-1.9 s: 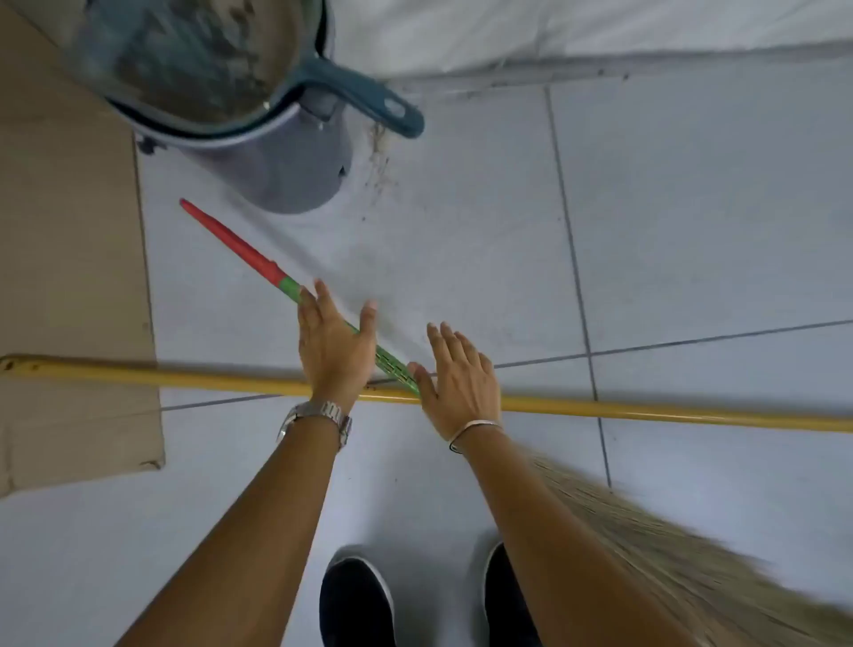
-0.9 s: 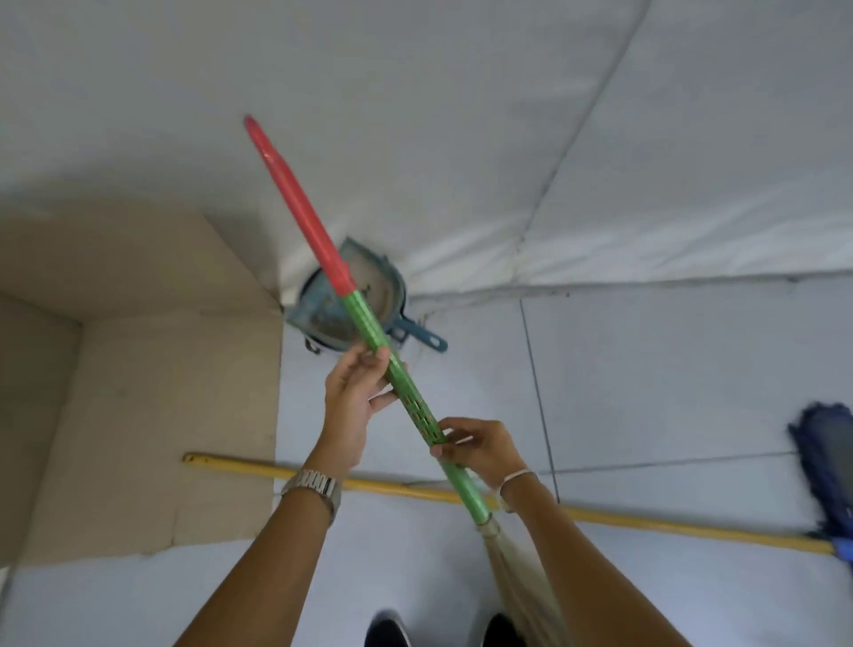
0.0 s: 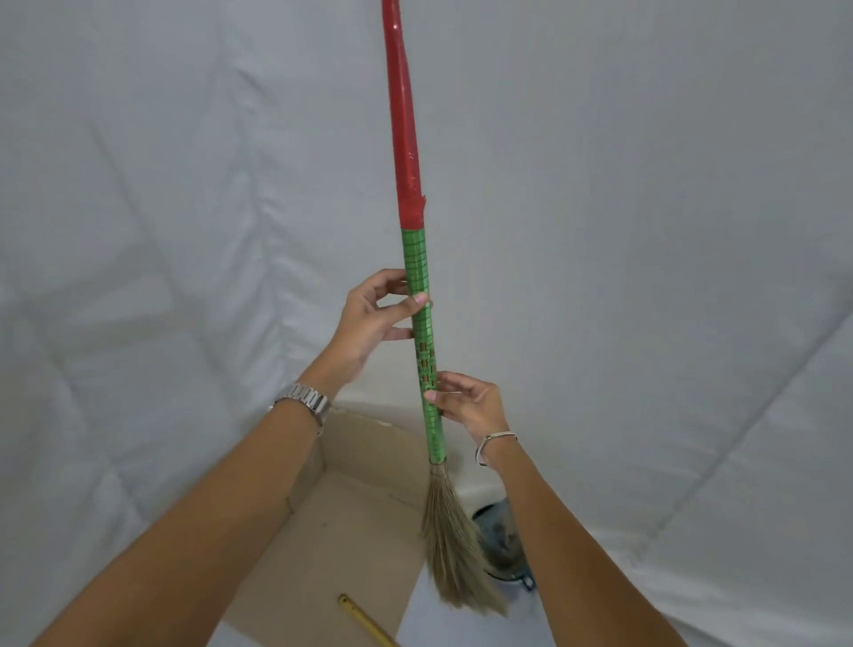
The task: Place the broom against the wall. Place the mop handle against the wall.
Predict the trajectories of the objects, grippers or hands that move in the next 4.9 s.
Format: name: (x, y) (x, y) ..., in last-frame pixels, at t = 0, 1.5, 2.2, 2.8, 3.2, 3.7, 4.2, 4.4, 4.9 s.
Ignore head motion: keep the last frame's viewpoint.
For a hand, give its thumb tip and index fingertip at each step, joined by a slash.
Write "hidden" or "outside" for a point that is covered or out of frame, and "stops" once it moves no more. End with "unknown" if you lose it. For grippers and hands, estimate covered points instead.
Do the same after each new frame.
grass broom with red and green handle: (433, 424) (322, 411) (326, 419) (341, 492) stops
left hand: (425, 299)/(422, 282) (291, 332)/(294, 324) (279, 340)/(277, 336) (294, 321)/(291, 305) (362, 245)/(353, 224) (534, 230)/(524, 190) (750, 357)/(729, 315) (763, 412)/(737, 372) (622, 588)/(598, 557)
right hand: (428, 400)/(432, 380) (292, 371)/(292, 362) (297, 382)/(298, 367) (320, 331)/(333, 317) (389, 256)/(407, 236) (575, 238)/(611, 204) (851, 377)/outside (840, 434)/outside (659, 602)/(666, 583)

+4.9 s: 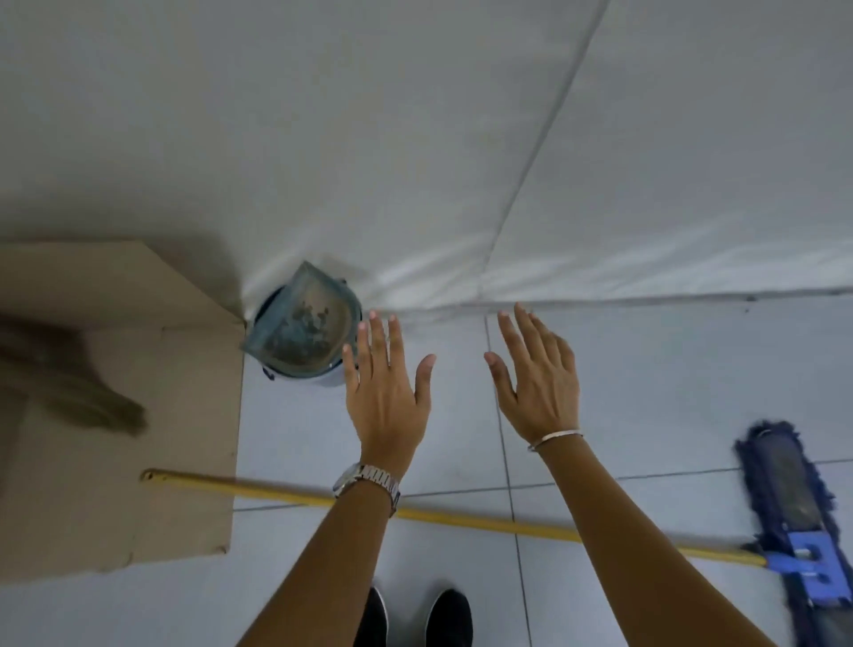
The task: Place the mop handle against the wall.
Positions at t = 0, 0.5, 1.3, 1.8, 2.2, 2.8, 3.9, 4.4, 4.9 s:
blue flat mop with yellow handle: (500, 524) (500, 524) (430, 515) (423, 481) (410, 392) hidden hidden hidden hidden
left hand: (431, 353)/(392, 316) (391, 445)/(359, 431) (339, 481)/(336, 494) (312, 455)/(308, 458) (243, 290)/(242, 280) unknown
right hand: (491, 348)/(502, 307) (427, 447)/(434, 424) (397, 514)/(400, 500) (400, 476)/(397, 470) (389, 378)/(389, 366) unknown

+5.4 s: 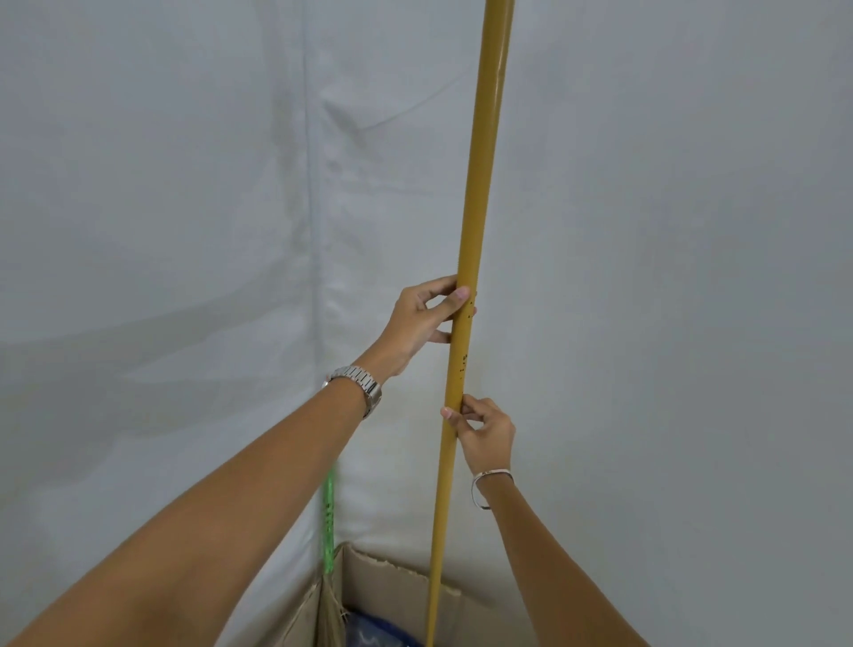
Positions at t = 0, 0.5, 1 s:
blue flat mop with yellow handle: (452, 414) (437, 409) (433, 391)
left hand: (466, 291)/(473, 282) (448, 321)/(449, 313) (440, 314)/(438, 309)
right hand: (443, 410)/(450, 403) (431, 412)/(436, 404) (425, 393)/(435, 388)

